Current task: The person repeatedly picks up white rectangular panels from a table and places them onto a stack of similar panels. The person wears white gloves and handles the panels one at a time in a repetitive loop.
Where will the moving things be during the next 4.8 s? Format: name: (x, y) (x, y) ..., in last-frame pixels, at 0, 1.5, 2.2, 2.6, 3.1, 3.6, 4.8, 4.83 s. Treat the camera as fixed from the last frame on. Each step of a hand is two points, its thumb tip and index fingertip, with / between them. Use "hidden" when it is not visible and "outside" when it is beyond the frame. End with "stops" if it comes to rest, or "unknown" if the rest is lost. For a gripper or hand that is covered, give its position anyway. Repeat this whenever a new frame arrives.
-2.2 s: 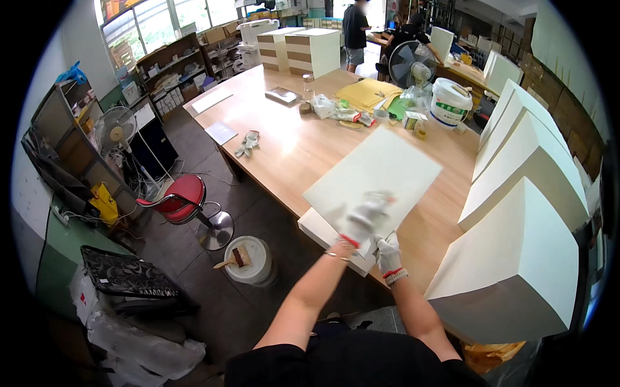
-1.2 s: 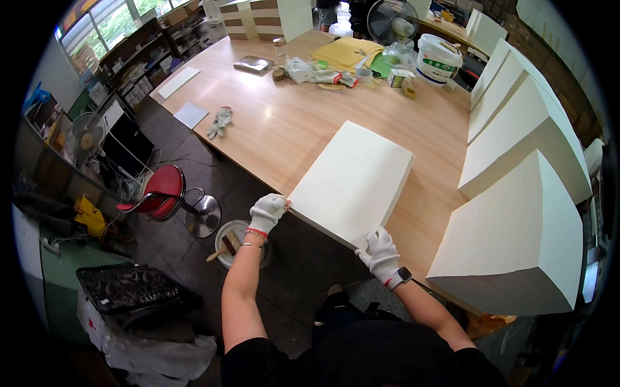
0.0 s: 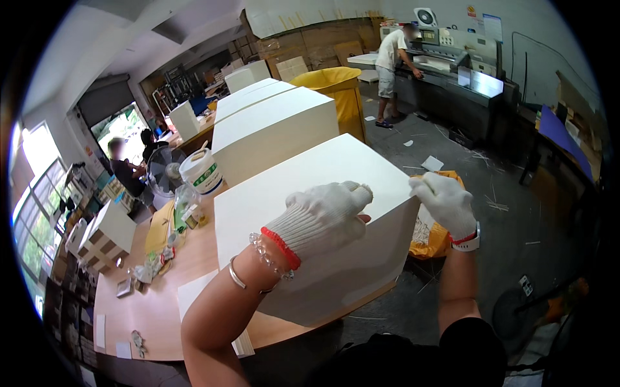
left hand: (360, 220)/(354, 210) (366, 222)/(374, 189) (362, 222)/(372, 197) (361, 217)/(375, 191) (366, 219)/(374, 193) (367, 223)/(372, 197) (366, 220)/(378, 190) (366, 219)/(378, 189)
right hand: (418, 178)/(426, 192) (396, 161)/(396, 160) (395, 159)/(396, 163) (396, 157)/(400, 170) (398, 158)/(401, 169) stops

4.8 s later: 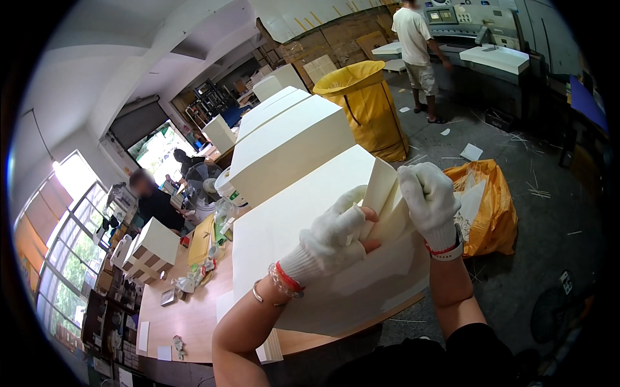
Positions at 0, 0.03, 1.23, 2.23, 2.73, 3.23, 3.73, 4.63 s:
bundle of white paper sheets: (306, 211) (306, 211) (287, 236) (155, 240) (196, 277) (250, 321) stops
left hand: (370, 244)/(380, 213) (370, 243)/(380, 212) (377, 231)/(377, 203) (111, 235)/(100, 227) (217, 283)/(196, 276) (240, 358)/(236, 353) (242, 363)/(241, 360) (242, 364)/(241, 363)
right hand: (402, 171)/(409, 186) (402, 172)/(409, 187) (388, 231)/(383, 220) (260, 319)/(244, 305) (288, 320)/(280, 312) (280, 334)/(283, 320) (293, 356)/(288, 342) (290, 357)/(285, 346)

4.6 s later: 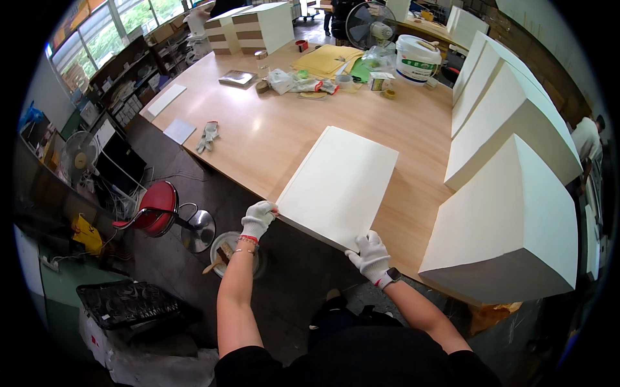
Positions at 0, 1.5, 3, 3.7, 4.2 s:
bundle of white paper sheets: (339, 185) (521, 216) stops
bundle of white paper sheets: (548, 213) (559, 207) stops
left hand: (274, 212)/(276, 210) (556, 257)/(558, 253) (553, 269)/(563, 260) stops
right hand: (348, 253)/(358, 240) (579, 253)/(581, 251) stops

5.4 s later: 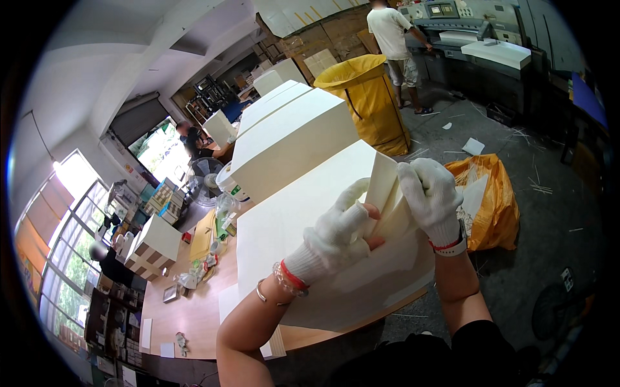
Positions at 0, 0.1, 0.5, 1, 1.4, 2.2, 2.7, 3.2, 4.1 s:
bundle of white paper sheets: (310, 206) (309, 207) (311, 206) (310, 206) (305, 208) (218, 163) (168, 211) (210, 242) (219, 332)
left hand: (374, 242)/(375, 216) (372, 238)/(375, 215) (368, 237)/(377, 217) (374, 241)/(381, 218) (369, 235)/(379, 205) (163, 198)/(138, 165) (115, 216)/(103, 205) (209, 283)/(188, 283) (247, 358)/(241, 350)
right hand: (400, 180)/(399, 166) (400, 180)/(400, 168) (403, 174)/(401, 172) (402, 173)/(400, 171) (406, 183)/(408, 177) (290, 298)/(283, 282) (255, 321)/(245, 302) (308, 299)/(297, 295) (289, 354)/(285, 339)

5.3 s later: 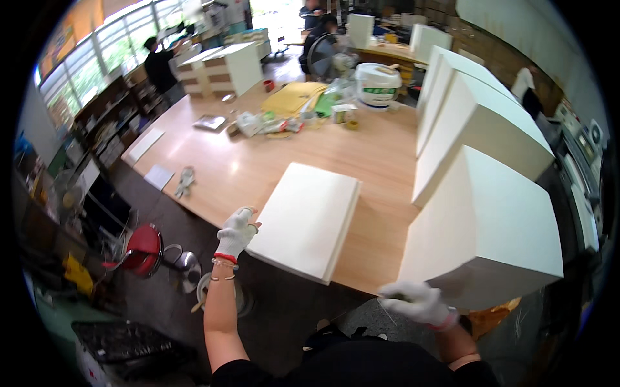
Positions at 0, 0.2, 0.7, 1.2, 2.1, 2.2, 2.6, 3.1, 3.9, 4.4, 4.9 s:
bundle of white paper sheets: (513, 209) (513, 209) (518, 198) (522, 199) stops
left hand: (260, 225)/(254, 212) (338, 202)/(339, 182) (537, 268)/(540, 257) (535, 259)/(538, 251) (533, 267)/(545, 253) (535, 265)/(547, 252) (533, 264)/(545, 252) (532, 263)/(549, 252) (534, 262)/(552, 253) (533, 263)/(550, 251) (540, 266)/(553, 255)
right hand: (389, 305)/(388, 294) (550, 288)/(553, 278) (560, 264)/(563, 262) (562, 246)/(569, 239) (565, 246)/(570, 239) (564, 246)/(569, 240) (564, 246)/(568, 240) (564, 246)/(570, 239) (569, 242)/(563, 249) stops

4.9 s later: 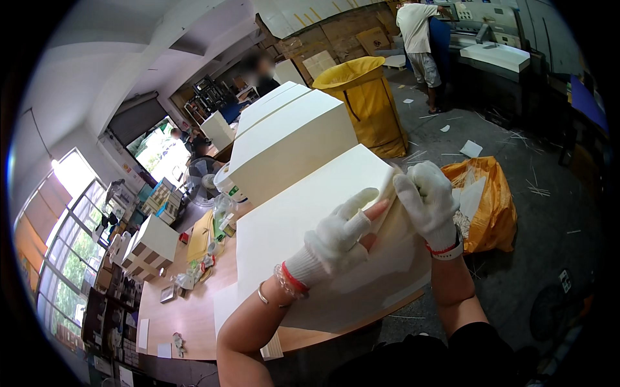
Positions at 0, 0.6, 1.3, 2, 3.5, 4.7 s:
bundle of white paper sheets: (309, 209) (309, 209) (303, 212) (188, 187) (252, 314) (249, 320)
left hand: (379, 242)/(383, 218) (367, 237)/(381, 220) (371, 238)/(375, 206) (193, 202)/(159, 156) (239, 343)/(231, 337) (241, 361)/(238, 357)
right hand: (400, 179)/(403, 183) (401, 175)/(411, 189) (395, 215)/(396, 205) (357, 248)/(351, 233) (282, 332)/(284, 321) (286, 354)/(281, 341)

